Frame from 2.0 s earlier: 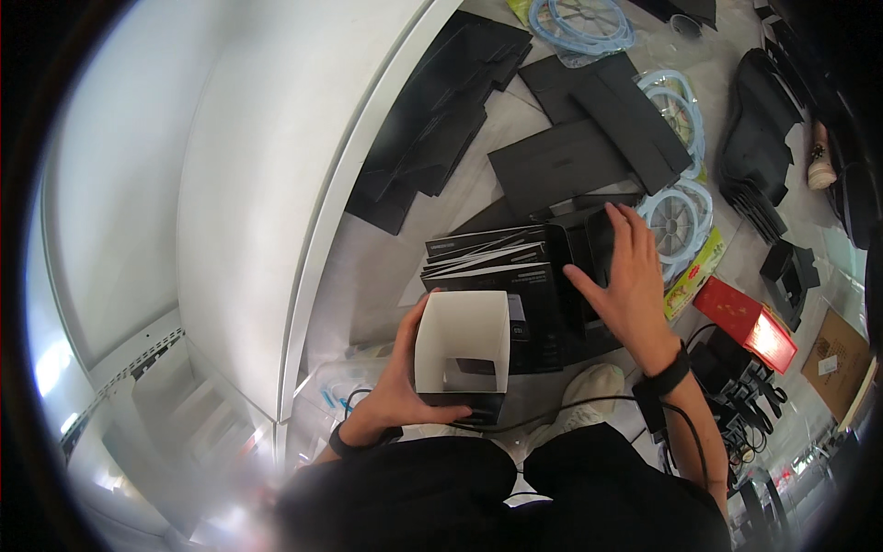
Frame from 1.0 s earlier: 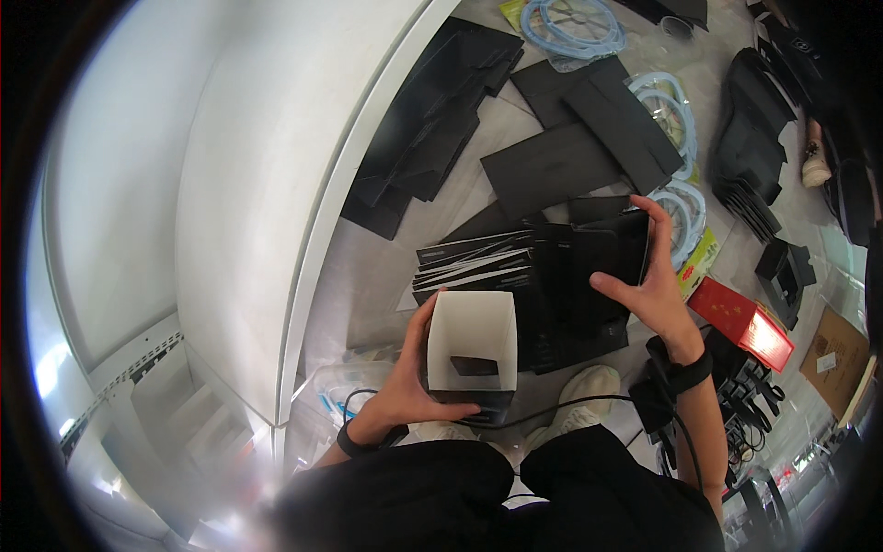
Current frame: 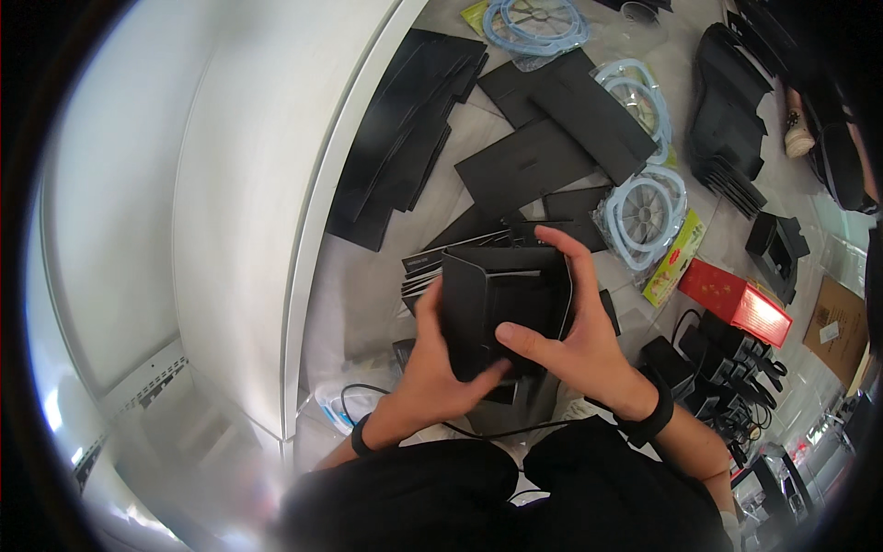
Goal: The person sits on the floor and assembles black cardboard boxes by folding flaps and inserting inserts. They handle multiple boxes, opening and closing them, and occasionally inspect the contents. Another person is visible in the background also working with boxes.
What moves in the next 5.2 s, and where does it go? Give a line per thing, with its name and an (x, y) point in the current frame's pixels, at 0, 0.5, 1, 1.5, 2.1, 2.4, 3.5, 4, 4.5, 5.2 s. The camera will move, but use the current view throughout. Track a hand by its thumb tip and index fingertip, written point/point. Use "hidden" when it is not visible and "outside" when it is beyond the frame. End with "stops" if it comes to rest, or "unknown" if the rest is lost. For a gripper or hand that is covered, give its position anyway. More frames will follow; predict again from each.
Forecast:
plain black folding inner box: (506, 306) (504, 317) (507, 310) (503, 304) (514, 306) (515, 300) (512, 298) (514, 287) stops
dark gray drawstring pouch: (517, 306) (495, 328) (488, 320) (478, 303) (477, 305) (464, 304) (453, 297) (452, 307) (489, 324) (492, 324)
left hand: (501, 362)/(446, 272) (439, 352)/(427, 285) (438, 342)/(423, 275) (435, 308)/(417, 261) (456, 327)/(457, 290) (408, 307)/(422, 283) (444, 322)/(406, 258) (415, 331)/(418, 307) (432, 372)/(464, 355) (475, 371)/(484, 345)
right hand: (504, 335)/(540, 232) (554, 297)/(556, 228) (559, 292)/(560, 240) (526, 311)/(533, 283) (525, 314)/(528, 284) (536, 301)/(538, 272) (540, 301)/(539, 273) (542, 293)/(543, 269) (545, 297)/(543, 270) (540, 306)/(540, 271)

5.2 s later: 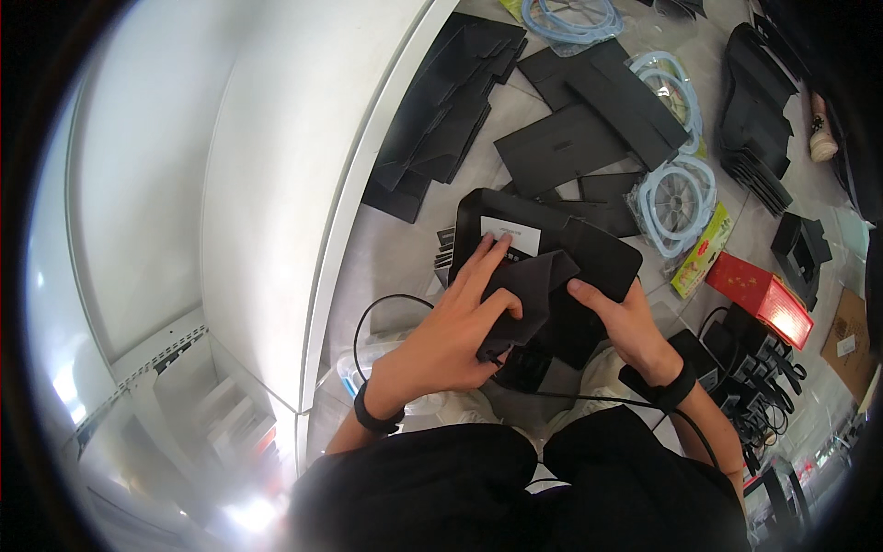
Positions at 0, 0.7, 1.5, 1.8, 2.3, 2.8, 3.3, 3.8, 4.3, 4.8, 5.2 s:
plain black folding inner box: (546, 259) (542, 266) (559, 281) (545, 281) (579, 274) (591, 278) (588, 279) (589, 299) stops
dark gray drawstring pouch: (524, 297) (511, 279) (455, 278) (401, 263) (421, 270) (470, 239) (489, 245) (487, 259) (490, 259) (477, 238) hidden
black 130W product box: hidden hidden hidden hidden hidden hidden (799, 228) (799, 228) (724, 231) (705, 236) (692, 126)
left hand: (504, 345)/(516, 317) (471, 280)/(482, 267) (386, 264)/(392, 249) (317, 259)/(322, 237) (364, 252)/(375, 234) (417, 235)/(413, 206) (417, 235)/(416, 199) (428, 236)/(423, 202) (435, 238)/(427, 201) (594, 355)/(592, 211) (461, 166)/(409, 52)
right hand: (572, 283)/(572, 250) (572, 279)/(571, 253) (570, 280)/(570, 259) (577, 276)/(576, 256) (614, 262)/(614, 239) (623, 269)/(622, 250) (630, 272)/(646, 247) (690, 268)/(692, 262) (735, 231)/(722, 223) (719, 235)/(653, 216) (779, 187)/(722, 117)

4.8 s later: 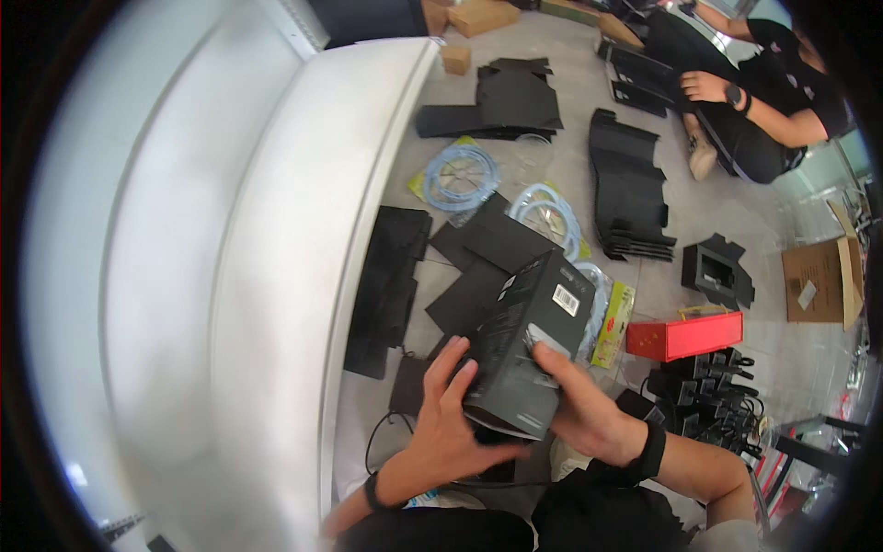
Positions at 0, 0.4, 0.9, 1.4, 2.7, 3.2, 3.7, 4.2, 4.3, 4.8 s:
black 130W product box: (528, 345) (441, 336) (428, 328) (382, 384) (650, 408) (672, 409) (666, 385) (642, 388) (636, 387) (623, 396)
left hand: (510, 433)/(461, 357) (381, 365)/(351, 298) (335, 363)/(288, 218) (287, 305)/(345, 265) (554, 446)/(599, 304) (547, 424)/(604, 308) (559, 419)/(601, 265) (537, 425)/(582, 254) (534, 424)/(577, 255) (515, 411)/(553, 265)
right hand: (550, 336)/(520, 336) (553, 300)/(539, 255) (555, 329)/(595, 156) (510, 397)/(537, 209) (682, 386)/(668, 315) (673, 400)/(658, 327) (647, 417)/(649, 347) (644, 428)/(641, 349) (644, 426)/(641, 350) (639, 421)/(638, 345)

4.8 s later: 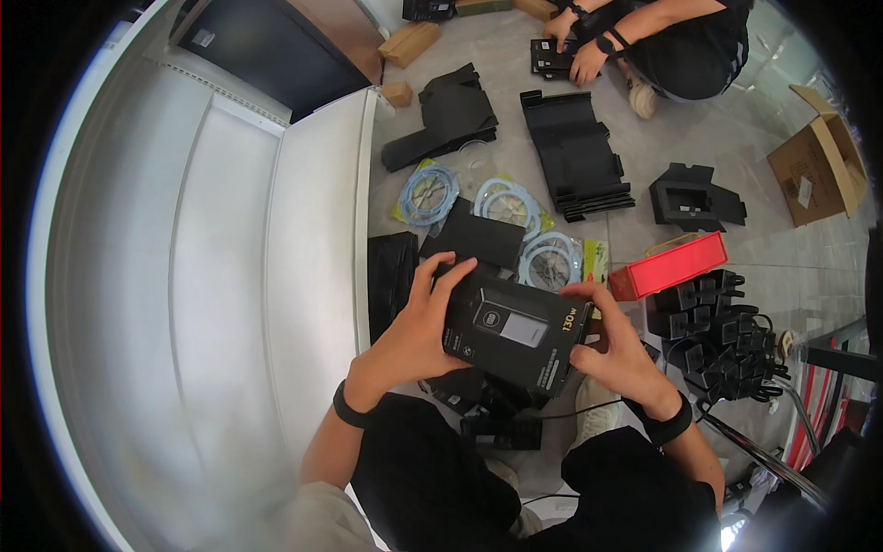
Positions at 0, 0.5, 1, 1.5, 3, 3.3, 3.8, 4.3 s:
black 130W product box: (513, 331) (489, 284) (485, 284) (488, 278) (562, 304) (535, 310) (519, 331) (517, 342)
left hand: (476, 364)/(465, 250) (493, 322)/(449, 247) (488, 358)/(426, 248) (456, 277)/(460, 253) (518, 389)/(503, 293) (496, 371)/(483, 257) (503, 375)/(509, 282) (493, 379)/(518, 295)
right hand: (574, 355)/(567, 291) (512, 370)/(549, 306) (522, 378)/(546, 300) (505, 371)/(545, 286) (656, 321)/(608, 295) (611, 326)/(599, 274) (543, 352)/(557, 292) (544, 357)/(549, 293)

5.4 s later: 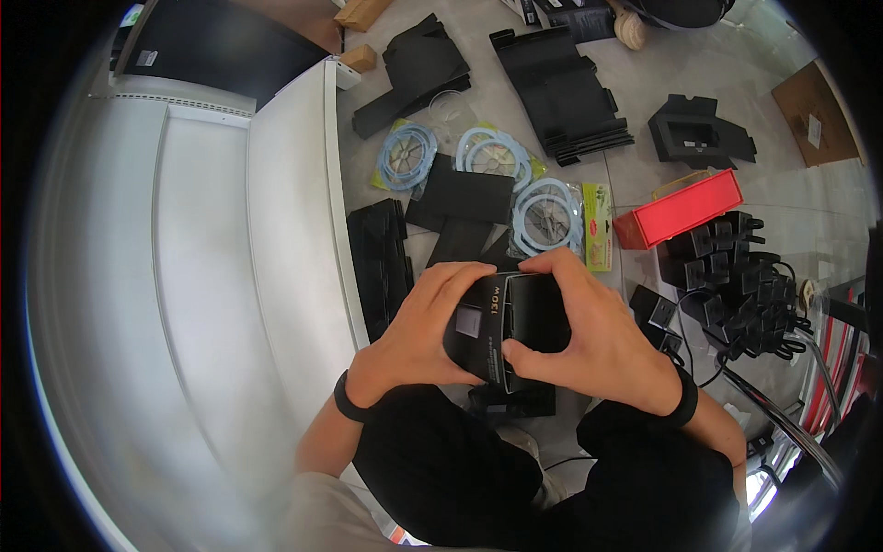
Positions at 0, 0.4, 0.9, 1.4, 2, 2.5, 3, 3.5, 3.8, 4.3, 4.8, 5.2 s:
black 130W product box: (505, 328) (496, 315) (498, 305) (497, 296) (343, 262) (400, 259) (439, 258) (444, 254) (445, 247) (526, 244) (514, 274) (537, 312)
left hand: (485, 370)/(493, 270) (475, 380)/(464, 252) (479, 372)/(463, 245) (486, 370)/(469, 233) (293, 306)/(353, 254) (366, 283)/(418, 248) (430, 270)/(442, 242) (445, 279)/(428, 232) (416, 270)/(427, 226) (452, 343)/(423, 230) (474, 352)/(456, 242) (506, 375)/(511, 284)
right hand: (514, 349)/(533, 268) (508, 374)/(526, 237) (513, 374)/(522, 230) (509, 361)/(506, 259) (583, 243)/(577, 188) (509, 363)/(495, 250) (481, 376)/(497, 235) (490, 367)/(504, 237) (499, 364)/(518, 231) (622, 284)/(605, 173) (587, 250)/(578, 184) (550, 327)/(541, 222)

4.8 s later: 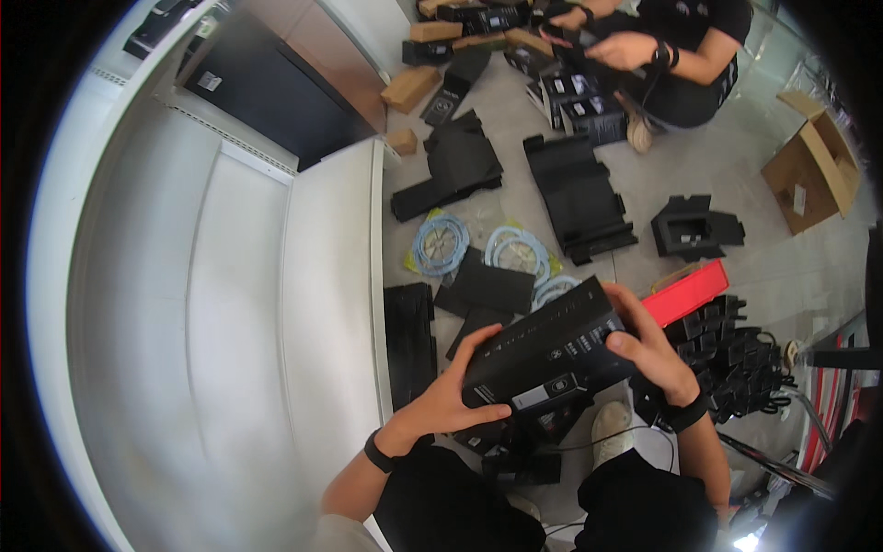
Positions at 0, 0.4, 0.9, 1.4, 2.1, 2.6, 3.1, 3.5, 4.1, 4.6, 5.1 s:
plain black folding inner box: (555, 418) (555, 418) (555, 418) (555, 418) (549, 404) (539, 404) (530, 402) (532, 384) (515, 386) (470, 389) (459, 388)
black 130W product box: (549, 356) (554, 402) (590, 435) (605, 392) (606, 376) stops
left hand: (512, 416)/(500, 329) (534, 436)/(536, 365) (582, 447)/(584, 377) (478, 420)/(472, 408) (513, 410)/(517, 390) (509, 405)/(505, 394) (506, 389)/(500, 372) (503, 371)/(507, 360) (518, 392)/(509, 372) (435, 390)/(431, 381) (425, 394)/(422, 388)
right hand: (605, 338)/(598, 287) (577, 395)/(571, 317) (608, 437)/(605, 370) (621, 386)/(612, 333) (607, 367)/(595, 334) (577, 400)/(572, 373) (563, 402)/(561, 389) (550, 415)/(538, 398) (536, 440)/(518, 416) (576, 437)/(560, 425) (603, 551)/(585, 537)

